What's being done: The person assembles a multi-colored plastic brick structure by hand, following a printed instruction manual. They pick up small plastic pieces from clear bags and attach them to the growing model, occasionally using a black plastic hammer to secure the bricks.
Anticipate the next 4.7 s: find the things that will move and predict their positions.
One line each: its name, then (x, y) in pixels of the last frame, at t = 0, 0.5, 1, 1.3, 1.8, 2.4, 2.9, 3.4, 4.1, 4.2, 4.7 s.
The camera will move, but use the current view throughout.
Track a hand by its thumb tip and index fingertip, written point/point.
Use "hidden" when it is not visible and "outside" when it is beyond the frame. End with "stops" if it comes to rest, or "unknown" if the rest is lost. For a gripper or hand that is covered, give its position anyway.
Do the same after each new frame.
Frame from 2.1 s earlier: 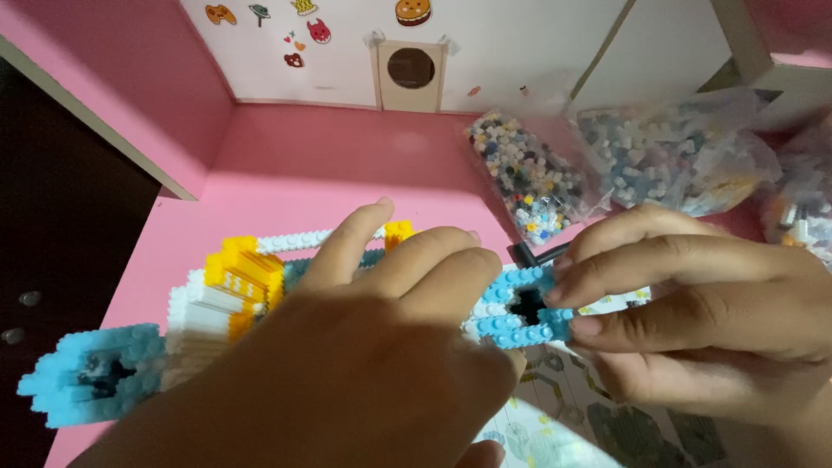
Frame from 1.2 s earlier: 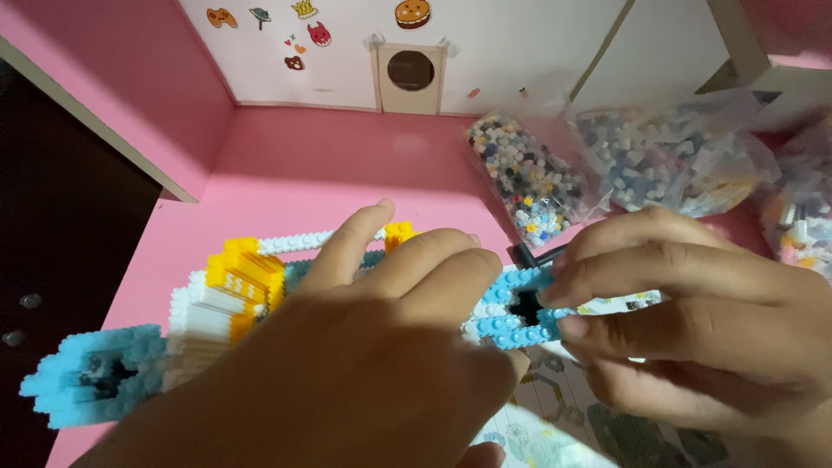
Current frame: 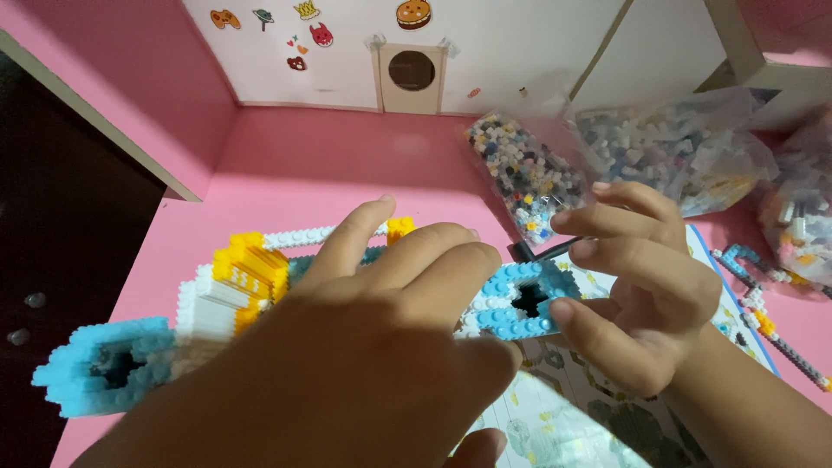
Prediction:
multi-colored brick model: (328, 325) (328, 329) (322, 324) (319, 325) (318, 330) (331, 311) (334, 313) (330, 319) (334, 318) (334, 318) (339, 313)
left hand: (471, 437)/(433, 396) (463, 439)/(429, 402) (447, 426)/(504, 369) (427, 407)/(541, 300) (436, 410)/(538, 299) (429, 371)/(550, 288) (407, 382)/(537, 300) (422, 392)/(543, 251) (493, 403)/(539, 291) (482, 400)/(534, 290) (433, 384)/(510, 280)
right hand: (570, 287)/(561, 315) (513, 352)/(560, 290) (601, 293)/(605, 156) (585, 194)/(592, 187) (579, 189)/(595, 209) (591, 203)/(576, 188) (602, 194)/(580, 187) (598, 190)/(586, 182) (652, 189)/(639, 187) (675, 195)/(656, 205) (734, 195)/(763, 197)

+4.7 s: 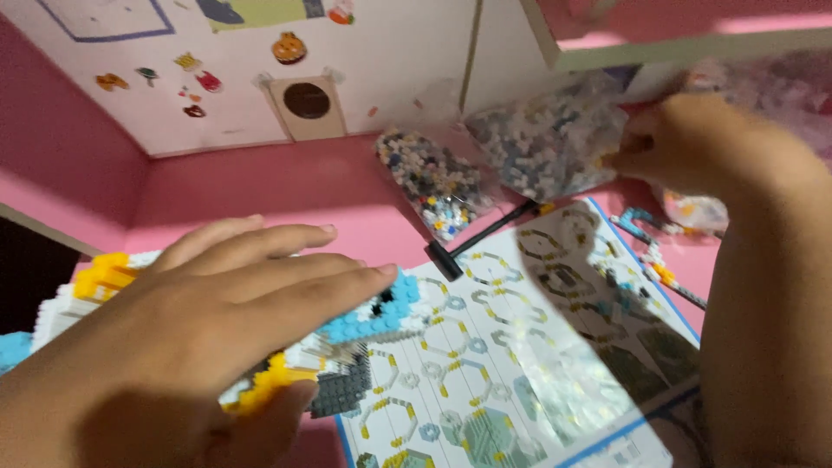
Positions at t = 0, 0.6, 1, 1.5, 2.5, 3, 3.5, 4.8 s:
multi-colored brick model: (202, 338) (247, 331) (291, 328) (310, 320) (296, 326) stops
clear bag of white, pink and yellow bricks: (695, 202) (695, 202) (695, 202) (708, 168) (685, 167) (689, 169) (701, 172) (708, 171)
left hand: (314, 388)/(381, 277) (321, 402)/(378, 271) (309, 412)/(368, 268) (295, 420)/(362, 258) (318, 414)/(372, 261) (316, 419)/(372, 264) (320, 378)/(375, 266) (321, 384)/(375, 271)
right hand: (613, 164)/(640, 161) (688, 238)/(692, 237) (795, 185)/(803, 189) (752, 175)/(751, 178) (752, 202)/(742, 197) (767, 193)/(752, 155) (739, 158)/(758, 154) (742, 185)/(759, 162)

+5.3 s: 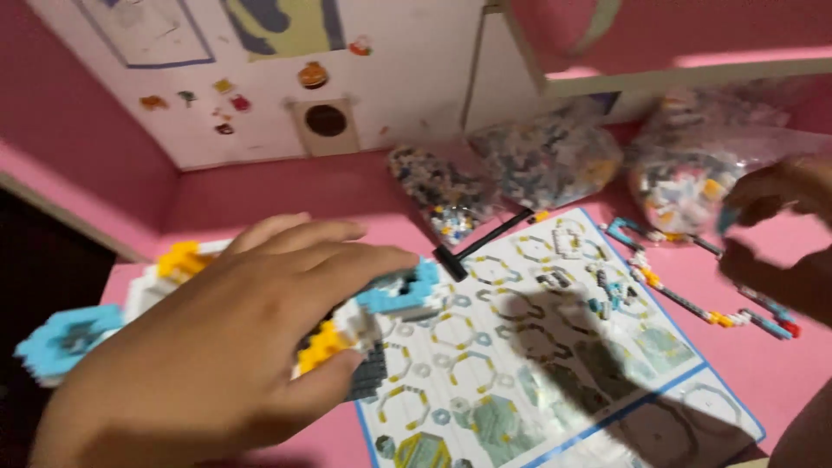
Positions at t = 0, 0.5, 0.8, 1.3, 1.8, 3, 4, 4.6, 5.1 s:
multi-colored brick model: (241, 319) (226, 319) (214, 308) (223, 303) (223, 305) (214, 300) (213, 295) (191, 290) (212, 296)
small light blue brick: (727, 218) (421, 240) (408, 251) (408, 246) (416, 245) (458, 193) (440, 264) (398, 273) (393, 268)
left hand: (361, 353)/(418, 262) (339, 345)/(369, 294) (348, 334)/(330, 304) (363, 320)/(327, 308) (326, 309)/(340, 277) (334, 323)/(365, 275) (305, 317)/(333, 319) (274, 300)/(303, 321) (356, 307)/(351, 318)
right hand: (729, 246)/(726, 205) (431, 255)/(420, 232) (418, 261)/(402, 238) (416, 260)/(408, 233) (421, 267)/(420, 233) (468, 199)/(448, 172) (440, 279)/(424, 234) (409, 285)/(407, 274) (411, 287)/(419, 275)

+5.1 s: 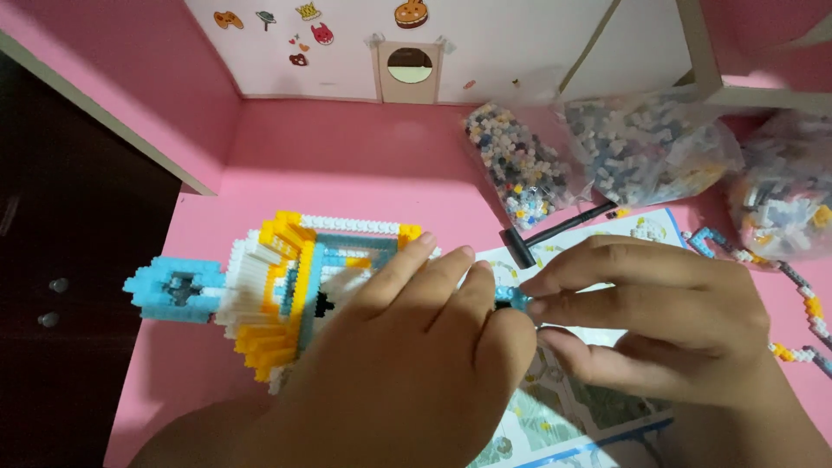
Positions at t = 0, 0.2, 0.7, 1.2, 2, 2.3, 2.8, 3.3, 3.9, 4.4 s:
left hand: (483, 338)/(476, 349) (471, 343)/(478, 323) (475, 339)/(475, 329) (468, 331)/(467, 340) (472, 340)/(474, 340) (464, 321)/(465, 350) (458, 328)/(470, 347) (458, 323)/(462, 356) (472, 322)/(463, 349) (469, 352)/(489, 284)
right hand: (543, 328)/(552, 318) (551, 335)/(555, 324) (543, 342)/(548, 324) (537, 330)/(553, 330) (591, 398)/(552, 313) (546, 319)/(562, 325) (545, 307)/(550, 314) (546, 290)/(549, 303) (536, 248)/(570, 204) (597, 251)/(608, 246)

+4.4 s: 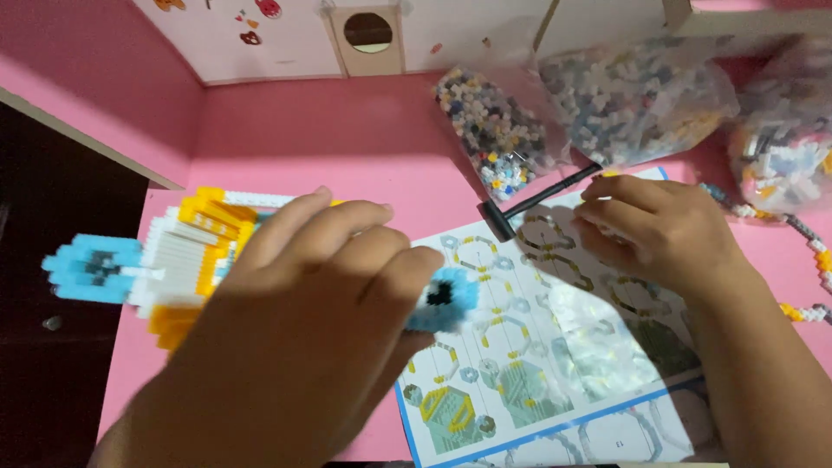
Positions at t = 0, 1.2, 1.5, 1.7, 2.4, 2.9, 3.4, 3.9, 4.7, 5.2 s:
multi-colored brick model: (260, 273) (285, 287) (326, 250) (344, 246) (363, 242) (337, 239) (330, 233) (334, 235) (326, 231) (334, 225)
left hand: (415, 336)/(425, 262) (330, 373)/(367, 218) (329, 364)/(433, 206) (307, 357)/(447, 205) (514, 409)/(450, 293) (476, 401)/(418, 309) (458, 409)/(424, 353) (476, 355)/(433, 359) (431, 362)/(422, 381) (440, 376)/(422, 376)
right hand: (576, 219)/(586, 213) (573, 221)/(574, 218) (571, 223)/(575, 220) (570, 223)/(578, 224) (568, 223)/(571, 220) (566, 224)/(567, 217) (565, 225)/(563, 216) (564, 227)/(562, 216) (567, 224)/(565, 221) (609, 212)/(608, 203)

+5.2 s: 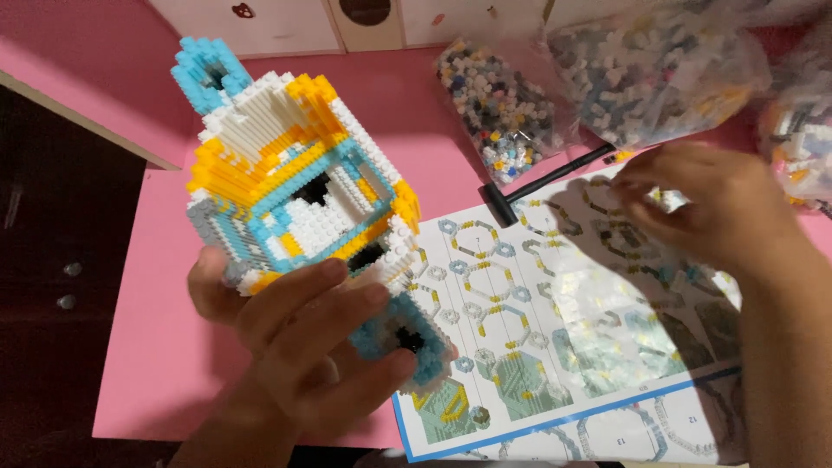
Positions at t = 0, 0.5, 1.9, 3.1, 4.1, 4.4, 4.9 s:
multi-colored brick model: (309, 202) (320, 214) hidden (348, 226) (315, 225) stops
clear bag of white, pink and yellow bricks: (799, 146) (799, 146) outside outside stops
left hand: (422, 364)/(400, 364) (379, 328)/(354, 286) unknown
right hand: (621, 195)/(620, 186) outside outside (736, 205)/(722, 201) (565, 144)/(557, 142) (565, 144)/(558, 158) (524, 153)/(499, 119)

